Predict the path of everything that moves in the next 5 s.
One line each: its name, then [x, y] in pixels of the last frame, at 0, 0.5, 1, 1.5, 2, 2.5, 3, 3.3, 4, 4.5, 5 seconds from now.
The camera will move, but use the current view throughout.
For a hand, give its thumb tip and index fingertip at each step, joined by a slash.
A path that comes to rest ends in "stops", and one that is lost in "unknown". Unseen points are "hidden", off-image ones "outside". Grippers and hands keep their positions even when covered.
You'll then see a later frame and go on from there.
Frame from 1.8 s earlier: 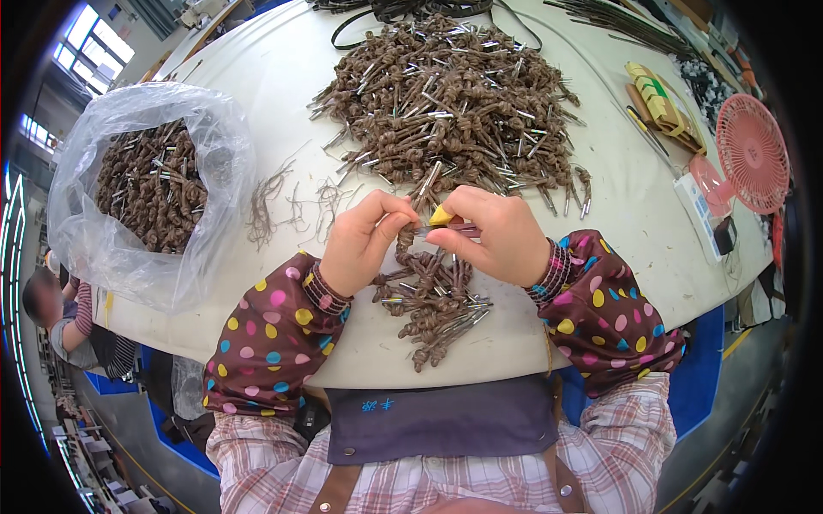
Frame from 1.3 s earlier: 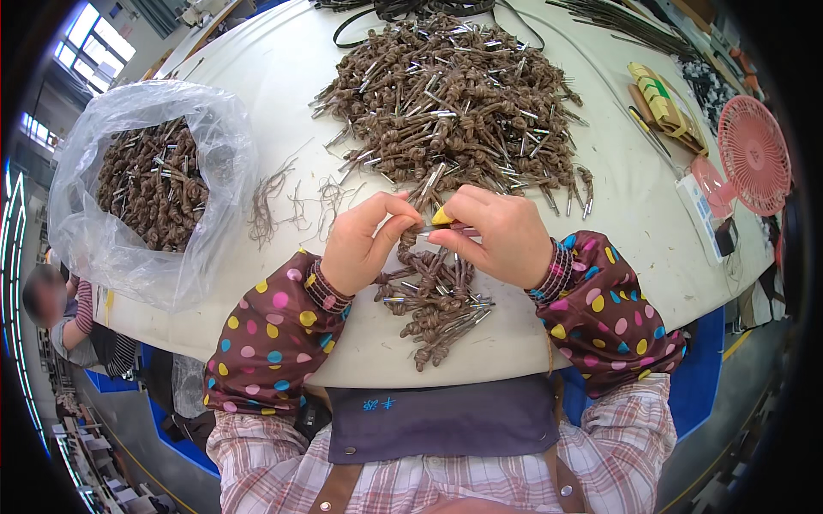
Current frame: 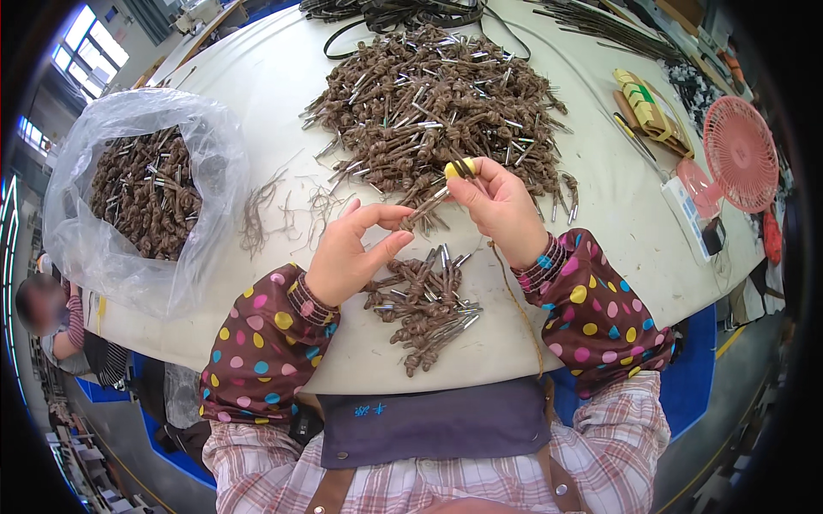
small metal thread snips: [468, 173] [437, 217] [444, 216] [467, 241] [452, 266] [447, 262] [454, 239] [450, 206] [453, 224] [451, 219] [457, 221]
knotted brown cord with metal tips: [422, 209] [405, 222] [405, 218] [424, 242] [421, 276] [420, 271] hidden hidden hidden hidden hidden
knotted brown cord with metal tips: hidden hidden hidden hidden hidden [416, 201] [416, 202] [422, 209] [424, 229] stops
left hand: [404, 237]/[406, 211] [400, 235]/[407, 214] [398, 232]/[405, 214] [379, 243]/[399, 228] [332, 215]/[333, 205] [333, 206]/[326, 202] [395, 212]/[386, 207] [425, 236]/[413, 233] [399, 225]/[411, 214] [406, 226]/[411, 214] [401, 228]/[400, 219]
right hand: [453, 178]/[452, 172] [436, 229]/[448, 208] [434, 228]/[448, 205] [455, 255]/[460, 240] [441, 295]/[444, 269] [437, 284]/[441, 265] [445, 254]/[448, 237] [433, 217]/[435, 196] [439, 238]/[436, 229] [439, 234]/[433, 224] [438, 232]/[455, 212]

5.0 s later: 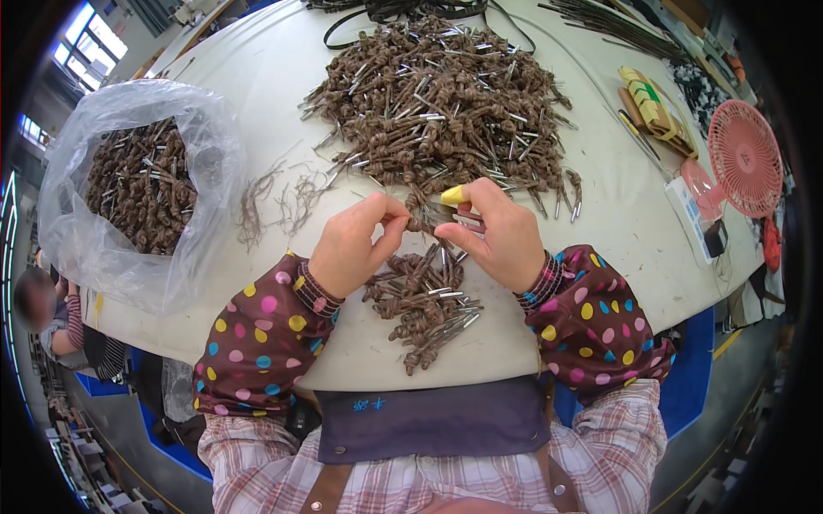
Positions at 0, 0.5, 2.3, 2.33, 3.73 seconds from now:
small metal thread snips: [457, 217] [441, 226] [457, 219] [454, 219] [453, 228]
left hand: [399, 223]/[398, 214] [403, 228]/[402, 220] [399, 214]/[400, 208] [401, 215]/[402, 209] [411, 234]/[417, 217]

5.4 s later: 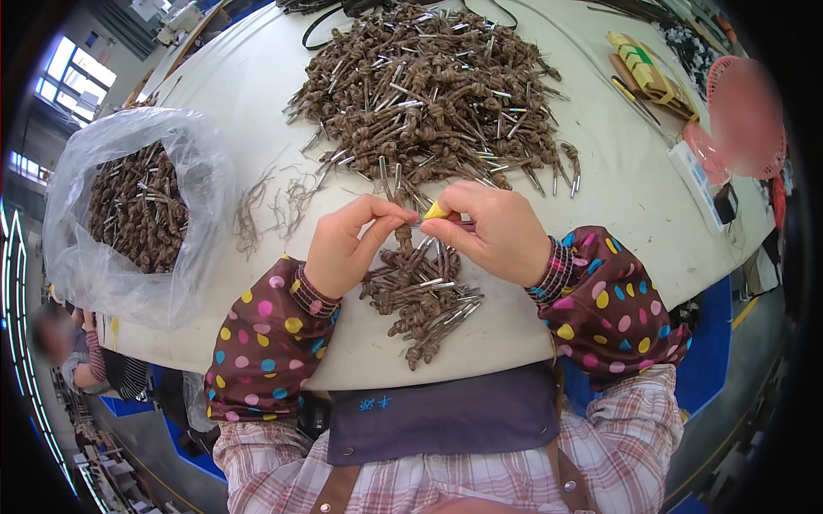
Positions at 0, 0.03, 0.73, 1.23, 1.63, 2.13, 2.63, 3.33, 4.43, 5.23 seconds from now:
small metal thread snips: [444, 221] [444, 221] [455, 185] [465, 169] [459, 181] [453, 181] [457, 188] [447, 194] [447, 172] [443, 223]
knotted brown cord with metal tips: [403, 224] [403, 223] [411, 202] [433, 218] [421, 213] [415, 199] [438, 234] [418, 208] [424, 218] [400, 219]
left hand: [395, 219]/[400, 213] [396, 219]/[401, 214] [405, 231]/[408, 226] [352, 186]/[348, 158] [415, 244]/[417, 207] [401, 227]/[390, 194] [423, 258]/[426, 244] [412, 221]/[416, 216] [406, 226]/[409, 216] [393, 216]/[396, 211]
right hand: [429, 229]/[443, 218] [429, 229]/[443, 218] [428, 205]/[435, 181] [436, 193]/[437, 175] [427, 205]/[427, 180] [428, 211]/[429, 167] [433, 194]/[438, 156] [424, 207]/[426, 163] [433, 195]/[431, 158] [428, 232]/[444, 215]

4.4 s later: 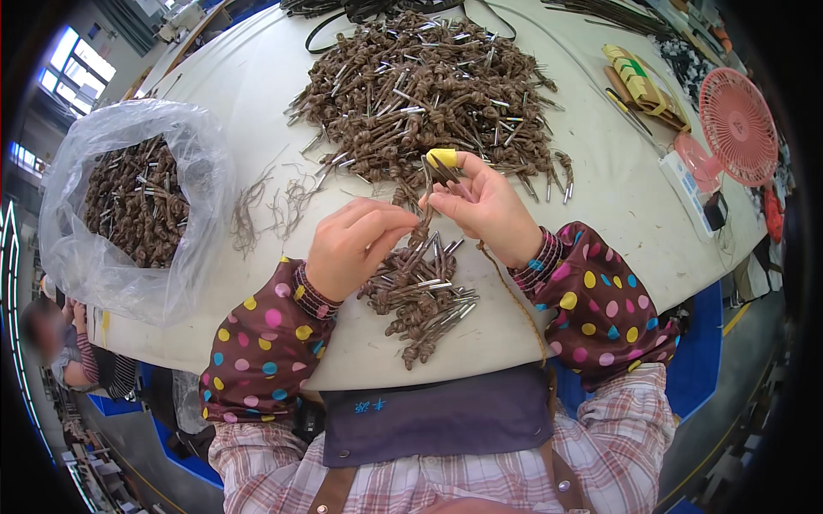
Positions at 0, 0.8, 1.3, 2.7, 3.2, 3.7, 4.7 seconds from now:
small metal thread snips: [446, 176] [442, 225] [440, 231] [440, 208] [426, 214] [458, 199] [465, 192]
knotted brown cord with metal tips: [423, 220] [400, 220] [403, 217] [402, 213] [400, 217] [414, 202] [419, 190]
left hand: [406, 226]/[409, 216] [393, 217]/[396, 212] [398, 225]/[401, 220] [397, 224]/[406, 204] [398, 226]/[409, 206] [390, 219]/[402, 199] [373, 184]/[386, 172]
right hand: [433, 197]/[431, 162] [427, 233]/[443, 217] [426, 239]/[441, 225] [436, 220]/[446, 191] [435, 225]/[445, 208] [445, 213]/[452, 189] [442, 210]/[448, 194]

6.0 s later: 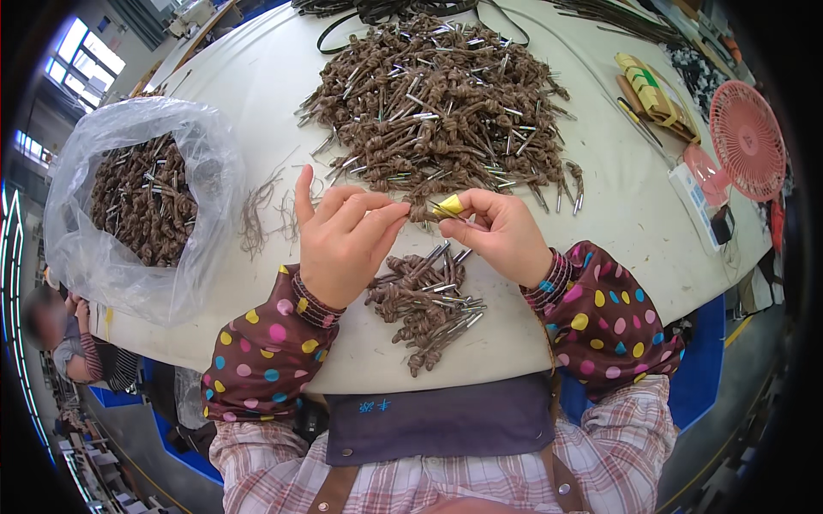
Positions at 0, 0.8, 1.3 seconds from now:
small metal thread snips: [454, 216] [440, 225] [460, 209]
right hand: [444, 228]/[445, 219] [438, 236]/[461, 220] [437, 228]/[450, 191]

